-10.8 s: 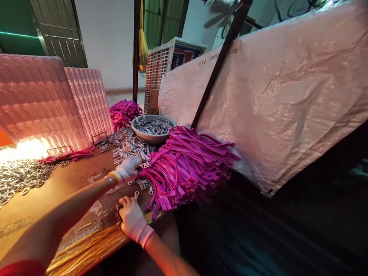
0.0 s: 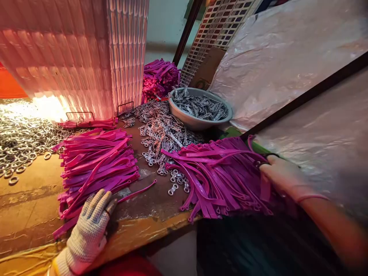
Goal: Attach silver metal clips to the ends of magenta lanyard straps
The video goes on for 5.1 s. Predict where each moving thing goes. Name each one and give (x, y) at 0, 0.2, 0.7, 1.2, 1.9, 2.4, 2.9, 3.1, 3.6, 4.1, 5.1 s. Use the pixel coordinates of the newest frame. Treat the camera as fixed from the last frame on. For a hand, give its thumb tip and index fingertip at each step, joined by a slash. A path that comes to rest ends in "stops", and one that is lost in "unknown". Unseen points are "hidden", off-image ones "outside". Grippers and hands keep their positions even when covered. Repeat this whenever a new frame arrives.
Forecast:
joined strips of silver clips: (175, 143) (175, 143) (172, 137) (211, 166) (208, 165) stops
heap of loose silver clips: (160, 134) (160, 134) (160, 134) (160, 134) (157, 127) (161, 142) (163, 141) (159, 142) (151, 137) (154, 142) (149, 136)
left hand: (100, 223)/(115, 200) (111, 200)/(118, 181) (100, 178)/(105, 162) (90, 177)/(96, 158) (90, 179)/(96, 157) (97, 178)/(97, 159) (96, 175)/(98, 157) (92, 179)/(96, 157) stops
right hand: (258, 164)/(261, 170) (222, 158)/(225, 154) (153, 142)/(158, 140) (196, 141)/(202, 137) (126, 126)/(131, 123) (148, 124)/(149, 121) (151, 115)/(154, 113) (147, 122)/(149, 119) (140, 147)/(140, 144) (136, 119)/(138, 117) (155, 149)/(153, 147)

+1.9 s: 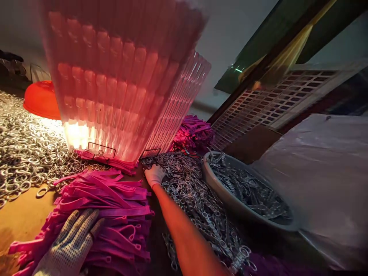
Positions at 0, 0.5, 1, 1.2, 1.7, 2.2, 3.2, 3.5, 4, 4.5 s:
heap of loose silver clips: (187, 192) (188, 216) (187, 209) (184, 211) (182, 207) (177, 207) (179, 204) (183, 208) (187, 215) (187, 215)
left hand: (78, 255)/(102, 222) (89, 255)/(102, 224) (89, 250)/(104, 223) (80, 256)/(101, 222) (76, 259)/(100, 224) (75, 263)/(103, 222) (79, 264)/(100, 223) outside/(105, 239) outside outside
right hand: (147, 171)/(153, 169) (174, 179)/(176, 176) (178, 167)/(181, 165) (173, 176)/(176, 173) (161, 216)/(161, 209) (161, 167)/(163, 164) (188, 240)/(182, 229) (161, 275)/(161, 260) outside outside

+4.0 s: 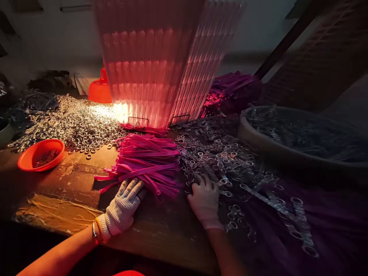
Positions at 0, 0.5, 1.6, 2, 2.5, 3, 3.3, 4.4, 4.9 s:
single magenta strap: hidden hidden (161, 197) (152, 198) (135, 201) (131, 199) (132, 196) (133, 187) (133, 187)
left hand: (127, 212)/(146, 192) (129, 192)/(143, 179) (129, 206)/(143, 204) (124, 204)/(134, 202) (118, 232)/(127, 217) (116, 217)/(124, 212) (120, 204)/(127, 207) (125, 192)/(129, 196) (126, 194)/(130, 197)
right hand: (192, 191)/(191, 187) (193, 191)/(192, 187) (194, 193)/(192, 189) (194, 194)/(194, 191) (194, 185)/(192, 173) (184, 160)/(187, 164) (159, 143)/(159, 140) (139, 168)/(135, 155) (140, 183)/(138, 174)

